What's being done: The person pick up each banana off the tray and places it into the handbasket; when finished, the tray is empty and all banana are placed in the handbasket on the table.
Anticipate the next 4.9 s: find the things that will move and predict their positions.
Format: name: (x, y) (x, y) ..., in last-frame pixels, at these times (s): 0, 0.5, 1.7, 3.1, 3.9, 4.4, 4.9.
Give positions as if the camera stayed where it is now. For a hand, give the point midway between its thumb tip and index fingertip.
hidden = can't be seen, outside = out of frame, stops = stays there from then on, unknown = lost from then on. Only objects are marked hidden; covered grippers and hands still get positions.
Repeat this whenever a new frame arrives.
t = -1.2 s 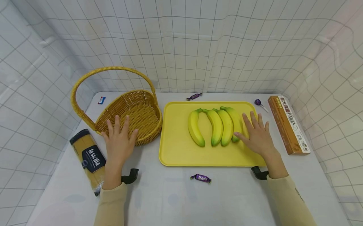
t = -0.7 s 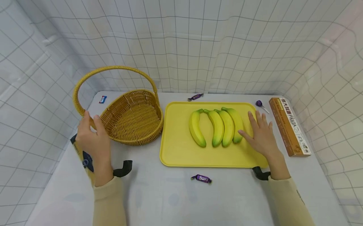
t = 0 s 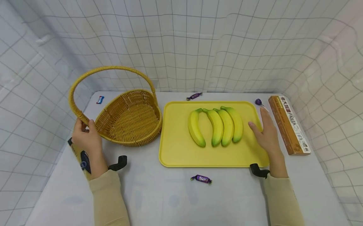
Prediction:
yellow banana with green tips: (237, 121) (237, 121) (237, 121) (241, 120) (228, 110) (196, 103) (165, 102)
right hand: (249, 115) (239, 119) (234, 123) (240, 124) (228, 116) (196, 110) (167, 107)

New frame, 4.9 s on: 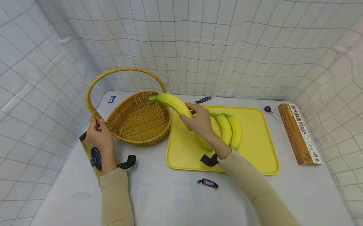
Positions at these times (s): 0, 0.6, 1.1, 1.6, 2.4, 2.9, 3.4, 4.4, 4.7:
yellow banana with green tips: (176, 104) (147, 105) (145, 109) (146, 111) (146, 111) (149, 113) stops
right hand: (177, 109) (149, 108) (145, 110) (146, 110) (147, 110) (143, 109) (168, 117) (233, 122) (234, 123)

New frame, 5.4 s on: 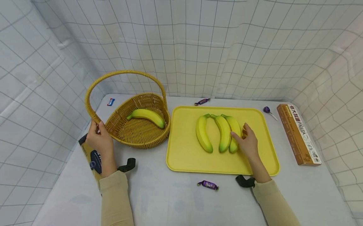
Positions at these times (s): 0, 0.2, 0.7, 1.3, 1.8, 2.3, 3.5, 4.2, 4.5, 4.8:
yellow banana with green tips: (235, 131) (235, 131) (235, 130) (236, 130) (236, 130) (238, 127) (171, 112) (139, 113) (137, 118) (141, 119)
right hand: (233, 127) (233, 128) (232, 129) (232, 130) (232, 130) (235, 127) (170, 113) (136, 113) (135, 120) (138, 123)

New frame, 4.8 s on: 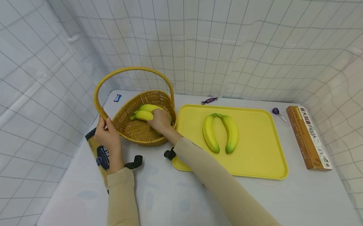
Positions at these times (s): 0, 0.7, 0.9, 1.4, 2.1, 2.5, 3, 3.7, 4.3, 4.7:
right hand: (145, 120) (147, 117) (147, 118) (147, 119) (143, 111) (144, 112) (193, 119) (228, 120) (230, 122) (229, 124)

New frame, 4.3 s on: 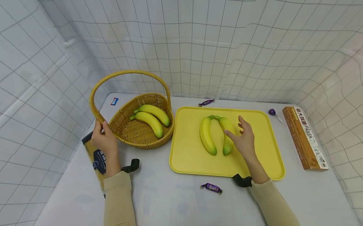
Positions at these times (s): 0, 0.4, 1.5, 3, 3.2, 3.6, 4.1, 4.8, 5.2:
yellow banana with green tips: (229, 132) (229, 132) (228, 131) (227, 126) (222, 122) (183, 117) (147, 111) (138, 120) (138, 120)
right hand: (226, 123) (225, 125) (224, 130) (223, 124) (217, 121) (179, 115) (143, 110) (134, 119) (136, 120)

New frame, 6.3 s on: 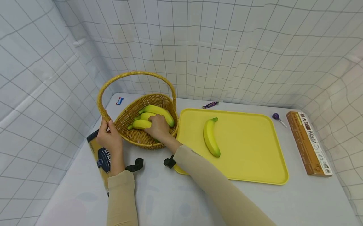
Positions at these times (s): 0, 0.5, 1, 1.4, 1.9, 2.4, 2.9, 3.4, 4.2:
right hand: (141, 124) (141, 126) (140, 120) (158, 120) (197, 120) (209, 127) (210, 128) (210, 129) (208, 133)

